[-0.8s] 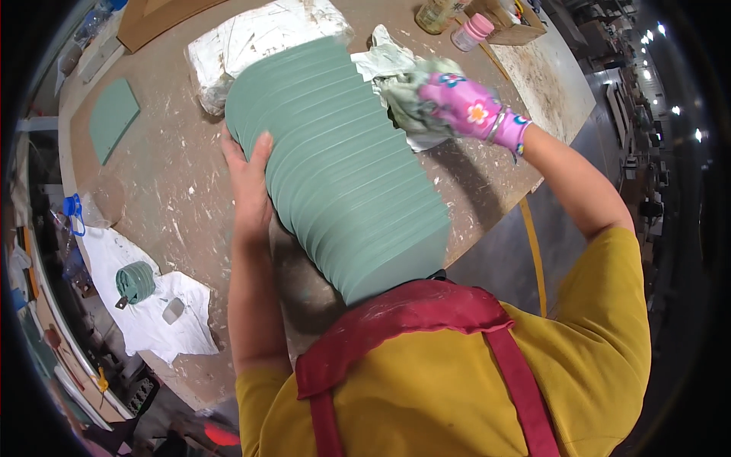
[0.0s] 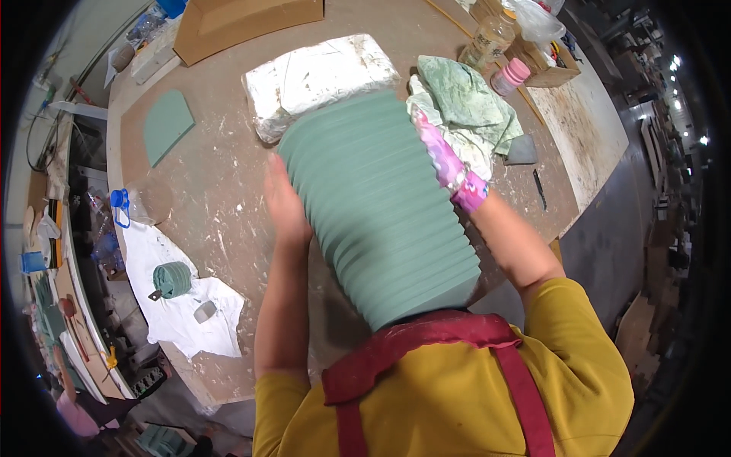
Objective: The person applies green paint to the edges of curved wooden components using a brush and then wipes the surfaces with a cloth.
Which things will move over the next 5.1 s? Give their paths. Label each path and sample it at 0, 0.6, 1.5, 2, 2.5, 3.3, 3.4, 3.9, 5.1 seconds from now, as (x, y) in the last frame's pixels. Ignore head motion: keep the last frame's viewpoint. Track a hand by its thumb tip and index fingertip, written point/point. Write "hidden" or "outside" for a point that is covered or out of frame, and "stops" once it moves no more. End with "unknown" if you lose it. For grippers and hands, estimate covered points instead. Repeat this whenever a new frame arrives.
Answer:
stack of green curved wooden panels: (375, 206) (409, 258) (415, 258) (405, 265) (408, 266) (370, 297) (351, 317) (351, 310) (396, 259)
crumpled white rag: (459, 139) (459, 139) (459, 139) (459, 139) (459, 139) (459, 139) (459, 139) (465, 115) (460, 129)
left hand: (269, 159)/(296, 148) (303, 215)/(326, 210) (293, 256)/(295, 240) (405, 338)/(353, 305) (372, 344)/(347, 314) (253, 280)/(286, 258) (231, 314)/(260, 287) (230, 311)/(255, 296) (317, 234)/(339, 220)
right hand: (411, 114)/(399, 113) (443, 171)/(428, 155) (456, 148)/(429, 164) (387, 132)/(382, 171) (402, 233)/(386, 190) (404, 242)/(380, 203) (370, 257)/(341, 221) (478, 169)/(469, 114) (435, 294)/(437, 239)

